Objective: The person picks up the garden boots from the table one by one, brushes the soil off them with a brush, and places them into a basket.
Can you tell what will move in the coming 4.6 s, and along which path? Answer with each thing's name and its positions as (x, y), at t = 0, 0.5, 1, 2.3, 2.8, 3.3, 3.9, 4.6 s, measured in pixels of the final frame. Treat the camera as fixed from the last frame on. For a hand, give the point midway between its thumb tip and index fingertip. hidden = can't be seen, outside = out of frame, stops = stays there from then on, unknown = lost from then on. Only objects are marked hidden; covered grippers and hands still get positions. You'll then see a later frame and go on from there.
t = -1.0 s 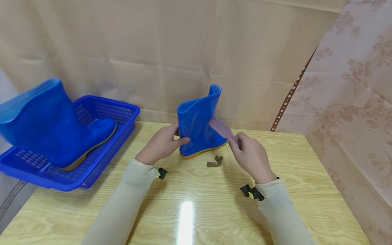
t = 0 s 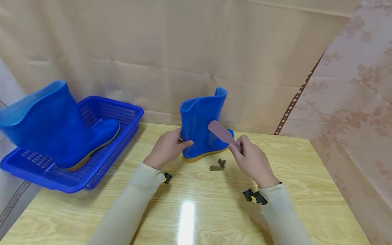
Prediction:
blue rubber garden boot: (203, 129) (200, 125) (196, 122) (137, 92) (92, 84) (101, 100) (89, 114) (102, 128)
mauve plastic brush: (224, 135) (236, 131) (250, 139) (248, 150) (247, 149) (245, 149) stops
left hand: (192, 137) (188, 130) (184, 125) (115, 90) (70, 76) (83, 94) (57, 85) (80, 110)
right hand: (234, 147) (244, 143) (256, 149) (254, 158) (253, 158) (252, 158) stops

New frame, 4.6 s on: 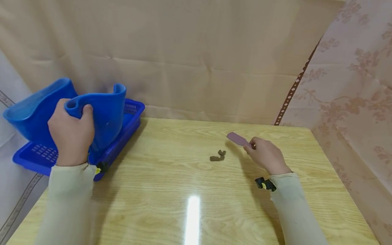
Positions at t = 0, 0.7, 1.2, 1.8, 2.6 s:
blue rubber garden boot: (104, 122) (101, 128) (118, 124) (112, 136) (112, 136)
left hand: (83, 106) (80, 105) (122, 129) (179, 140) (186, 131)

